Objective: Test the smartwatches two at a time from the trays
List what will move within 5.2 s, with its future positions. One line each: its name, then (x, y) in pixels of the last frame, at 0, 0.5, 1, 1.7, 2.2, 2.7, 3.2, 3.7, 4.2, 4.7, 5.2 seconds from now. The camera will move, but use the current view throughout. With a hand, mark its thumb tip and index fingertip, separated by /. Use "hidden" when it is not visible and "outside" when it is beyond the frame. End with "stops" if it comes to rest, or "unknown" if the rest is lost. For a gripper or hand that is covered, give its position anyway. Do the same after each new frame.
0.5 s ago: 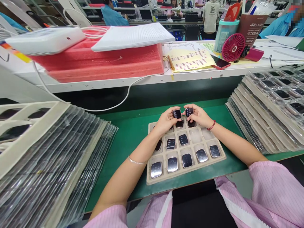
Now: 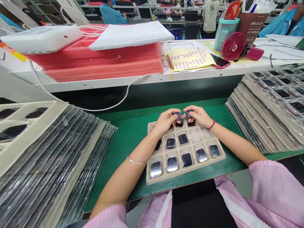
left hand: (180, 115)/(182, 112) (180, 116)/(182, 112) (180, 117)/(180, 110) (180, 118)/(178, 106) (179, 117)/(179, 108) (177, 120)/(179, 107) (179, 118)/(179, 107) (179, 117)/(179, 107) (180, 115)/(179, 110) (178, 111)/(180, 110) (179, 117)/(179, 107)

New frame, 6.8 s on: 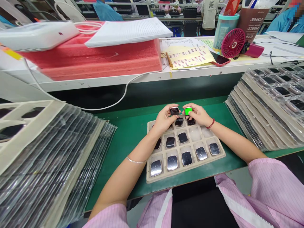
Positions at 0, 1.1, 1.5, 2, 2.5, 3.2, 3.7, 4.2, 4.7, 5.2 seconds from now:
square smartwatch body: (174, 111) (174, 110) (169, 105) (174, 111) (175, 111) (176, 112) stops
square smartwatch body: (188, 111) (188, 107) (194, 101) (188, 109) (189, 110) stops
left hand: (179, 117)/(178, 106) (179, 117)/(175, 103) (164, 101)/(177, 107) (179, 118)/(177, 105) (179, 116)/(179, 106) (179, 116)/(179, 108) (179, 117)/(179, 108) (180, 114)/(180, 110) (179, 117)/(180, 108) (177, 118)/(180, 107)
right hand: (188, 114)/(183, 108) (186, 115)/(184, 101) (197, 96)/(186, 104) (187, 116)/(184, 104) (187, 116)/(184, 108) (187, 117)/(183, 110) (187, 117)/(183, 110) (188, 114)/(183, 110) (188, 116)/(184, 111) (188, 118)/(184, 110)

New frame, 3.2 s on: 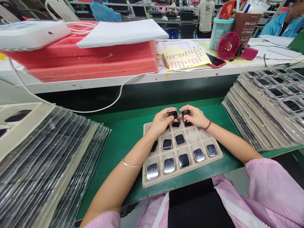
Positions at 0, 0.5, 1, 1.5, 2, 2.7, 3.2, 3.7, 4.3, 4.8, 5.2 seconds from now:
square smartwatch body: (173, 114) (173, 114) (173, 115) (174, 115) (173, 115) (163, 225) (158, 107) (163, 109) (163, 111) stops
square smartwatch body: (186, 113) (186, 114) (186, 115) (186, 114) (186, 114) (187, 113) (183, 175) (188, 166) (184, 107) (185, 106) (186, 105)
right hand: (184, 118)/(180, 111) (184, 118)/(180, 111) (185, 116)/(181, 112) (185, 118)/(181, 112) (185, 119)/(181, 112) (185, 113)/(181, 109) (198, 181)/(163, 153) (200, 157)/(161, 144) (178, 110)/(173, 105) unknown

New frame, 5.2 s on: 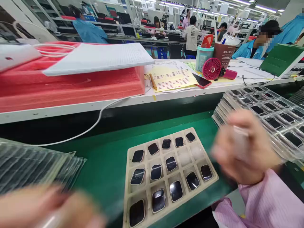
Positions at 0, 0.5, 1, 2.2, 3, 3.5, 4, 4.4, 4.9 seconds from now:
square smartwatch body: (152, 138) (153, 138) (154, 141) (163, 141) (156, 137) (153, 135) (155, 136) (167, 140) (182, 151)
square smartwatch body: (175, 127) (176, 124) (176, 133) hidden hidden (174, 132) (172, 134) (180, 139) (199, 143)

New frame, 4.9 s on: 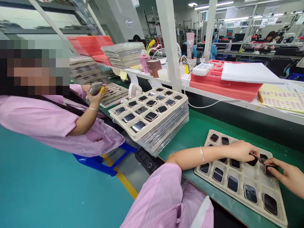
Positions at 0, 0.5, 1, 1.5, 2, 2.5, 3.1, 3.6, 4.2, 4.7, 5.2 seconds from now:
square smartwatch body: (252, 160) (254, 171) (253, 167) (252, 164) stops
square smartwatch body: (271, 170) (268, 177) (268, 170) stops
square smartwatch body: (205, 167) (205, 167) (205, 167) (209, 162) (225, 133) (234, 123) (238, 127) (244, 129) (243, 132) (241, 130) (241, 129)
square smartwatch body: (218, 174) (218, 174) (218, 174) (222, 168) (246, 142) (250, 128) (244, 135) (266, 136) (262, 137) (258, 137) (259, 137)
left hand: (254, 158)/(259, 159) (256, 166)/(257, 169) (207, 161)/(207, 161) (208, 162)/(208, 161) (230, 135)/(228, 132) (239, 128)/(239, 123) (239, 124)/(241, 121) (246, 126)/(249, 124) (249, 133)/(247, 130) (246, 136)/(247, 129) (246, 136)/(247, 129)
right hand: (266, 168)/(265, 167) (264, 174)/(262, 170) (244, 183)/(239, 173) (220, 175)/(220, 165) (240, 146)/(241, 142) (246, 129)/(242, 123) (241, 132)/(239, 130) (274, 139)/(258, 127) (262, 134)/(253, 131) (256, 137)/(251, 131) (254, 141)/(249, 132)

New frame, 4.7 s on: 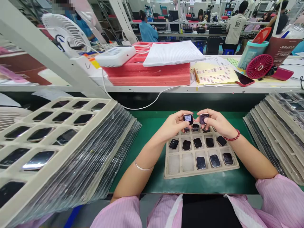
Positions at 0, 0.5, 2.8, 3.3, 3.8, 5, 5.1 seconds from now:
left hand: (193, 123)/(194, 115) (192, 123)/(194, 115) (194, 127)/(199, 109) (194, 128)/(200, 112) (192, 127)/(194, 114) (194, 124)/(193, 116) (194, 127)/(193, 113)

